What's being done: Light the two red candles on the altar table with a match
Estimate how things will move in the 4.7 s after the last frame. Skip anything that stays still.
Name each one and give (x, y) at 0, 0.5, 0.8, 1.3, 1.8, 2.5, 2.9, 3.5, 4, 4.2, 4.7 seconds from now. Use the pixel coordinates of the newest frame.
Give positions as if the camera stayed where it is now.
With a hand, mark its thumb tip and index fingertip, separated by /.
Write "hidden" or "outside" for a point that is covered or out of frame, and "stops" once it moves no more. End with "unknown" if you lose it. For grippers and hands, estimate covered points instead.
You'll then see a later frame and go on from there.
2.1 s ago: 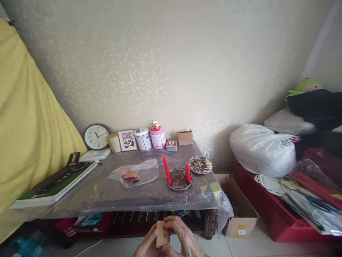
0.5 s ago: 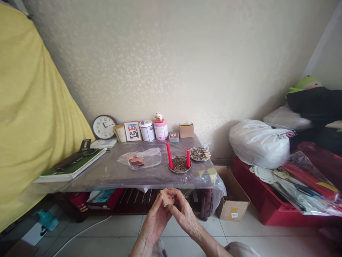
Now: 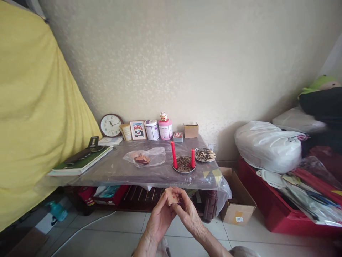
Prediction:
small brown matchbox: (172, 196) (172, 195) (173, 195) (172, 200) (175, 205) (175, 207) (176, 210) (175, 209) (175, 208) (174, 207) (173, 203)
left hand: (167, 195)/(173, 189) (167, 194)/(173, 188) (168, 194)/(174, 188) (167, 196)/(174, 190) (170, 199)/(179, 196) (172, 201)/(179, 202) (173, 202)/(180, 204) (171, 202)/(179, 198) (171, 202)/(178, 194) (170, 203)/(177, 193) (168, 201)/(173, 190)
right hand: (174, 204)/(173, 190) (174, 202)/(173, 189) (174, 201)/(174, 189) (180, 195)/(179, 189) (181, 193)/(182, 195) (182, 198)/(179, 200) (183, 200)/(181, 204) (183, 197)/(181, 197) (189, 188)/(191, 191) (193, 185)/(196, 189) (186, 191)/(187, 190)

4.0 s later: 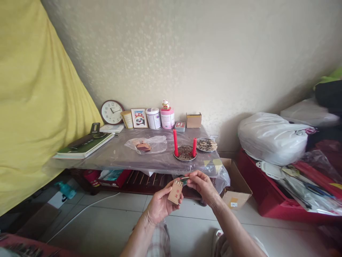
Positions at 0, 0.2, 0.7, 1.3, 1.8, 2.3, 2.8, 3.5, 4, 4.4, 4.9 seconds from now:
small brown matchbox: (175, 192) (175, 191) (173, 188) (173, 185) (173, 185) (173, 186) (173, 186) (174, 187) (179, 184) stops
left hand: (172, 187)/(179, 179) (171, 187)/(178, 179) (169, 185)/(174, 176) (168, 183)/(172, 174) (168, 182)/(173, 173) (168, 183)/(174, 175) (169, 183)/(173, 177) (169, 184)/(174, 179) (172, 186)/(175, 178) (176, 191)/(177, 178) (177, 192)/(178, 181)
right hand: (190, 175)/(192, 178) (194, 172)/(197, 175) (187, 177)/(188, 176) (178, 194)/(178, 178) (177, 197)/(177, 178) (177, 198)/(176, 179) (177, 197)/(178, 179) (178, 198)/(178, 180) (183, 189)/(184, 175) (183, 191)/(183, 177) (183, 191)/(182, 179)

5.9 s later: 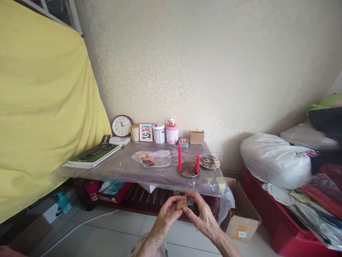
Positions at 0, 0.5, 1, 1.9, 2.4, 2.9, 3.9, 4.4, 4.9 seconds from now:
right hand: (186, 207)/(186, 195) (186, 209)/(186, 195) (186, 209)/(187, 196) (186, 210)/(186, 196) (186, 211)/(186, 197) (186, 211)/(186, 197) (186, 211)/(186, 197) (186, 211)/(186, 197) (195, 195)/(192, 193)

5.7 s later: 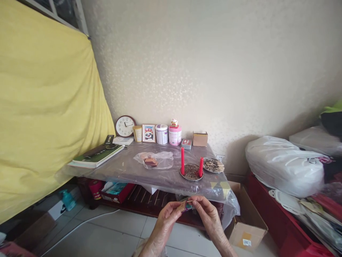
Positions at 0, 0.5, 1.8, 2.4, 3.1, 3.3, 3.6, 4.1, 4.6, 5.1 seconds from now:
small brown matchbox: (183, 206) (181, 205) (180, 199) (183, 201) (184, 202) (187, 203) (185, 201) (187, 201) stops
wooden matchstick: (189, 201) (189, 201) (185, 196) (186, 198) (191, 199) (199, 197) (199, 193) (192, 198) stops
left hand: (180, 211)/(183, 205) (178, 209)/(181, 205) (176, 200)/(179, 198) (178, 203)/(181, 200) (179, 201)/(183, 199) (181, 202)/(185, 199) (180, 203)/(182, 201) (183, 203)/(186, 200) stops
right hand: (194, 202)/(191, 200) (193, 202)/(191, 201) (190, 201)/(186, 196) (194, 205)/(189, 200) (199, 208)/(195, 203) (204, 198)/(201, 196) (207, 197)/(205, 193) (199, 205)/(196, 200) stops

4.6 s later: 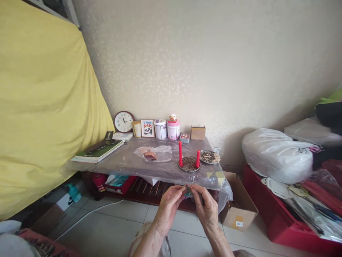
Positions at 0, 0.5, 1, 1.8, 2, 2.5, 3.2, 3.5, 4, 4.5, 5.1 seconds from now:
small brown matchbox: (184, 188) (184, 188) (184, 186) (175, 188) (175, 190) (175, 192) (178, 191) (184, 187) (186, 183) (183, 180) (183, 179)
wooden matchstick: (189, 186) (189, 186) (189, 185) (202, 182) (203, 182) (203, 181) (201, 181) (203, 181) (206, 180) (199, 161) (187, 143)
left hand: (180, 190)/(183, 188) (181, 190)/(183, 188) (180, 189)/(183, 186) (171, 188)/(173, 188) (170, 190)/(173, 189) (170, 192)/(173, 192) (174, 191)/(176, 190) (183, 186)/(184, 186) (185, 182)/(186, 183) (180, 178)/(183, 179) (181, 178)/(183, 179)
right hand: (194, 192)/(191, 188) (195, 192)/(191, 189) (197, 191)/(193, 190) (207, 184)/(204, 182) (208, 183)/(206, 182) (209, 184)/(209, 182) (207, 185)/(207, 186) (208, 186)/(210, 185) (211, 186)/(211, 185) (203, 164)/(204, 165) (190, 145)/(190, 147)

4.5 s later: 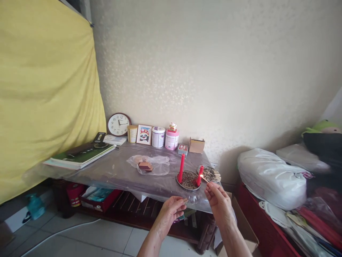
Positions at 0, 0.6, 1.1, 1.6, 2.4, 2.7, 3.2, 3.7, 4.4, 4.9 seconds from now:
wooden matchstick: (205, 180) (193, 158) (190, 154) (188, 154) (187, 154) (187, 154) (187, 154) (187, 154) (200, 152) (214, 163)
right hand: (211, 185)/(211, 185) (197, 161)/(196, 163) (194, 157)/(193, 159) (192, 156)/(191, 158) (191, 156)/(190, 157) (191, 155)/(190, 157) (191, 155)/(189, 157) (191, 155)/(190, 157) (205, 156)/(204, 158) (217, 166)/(218, 168)

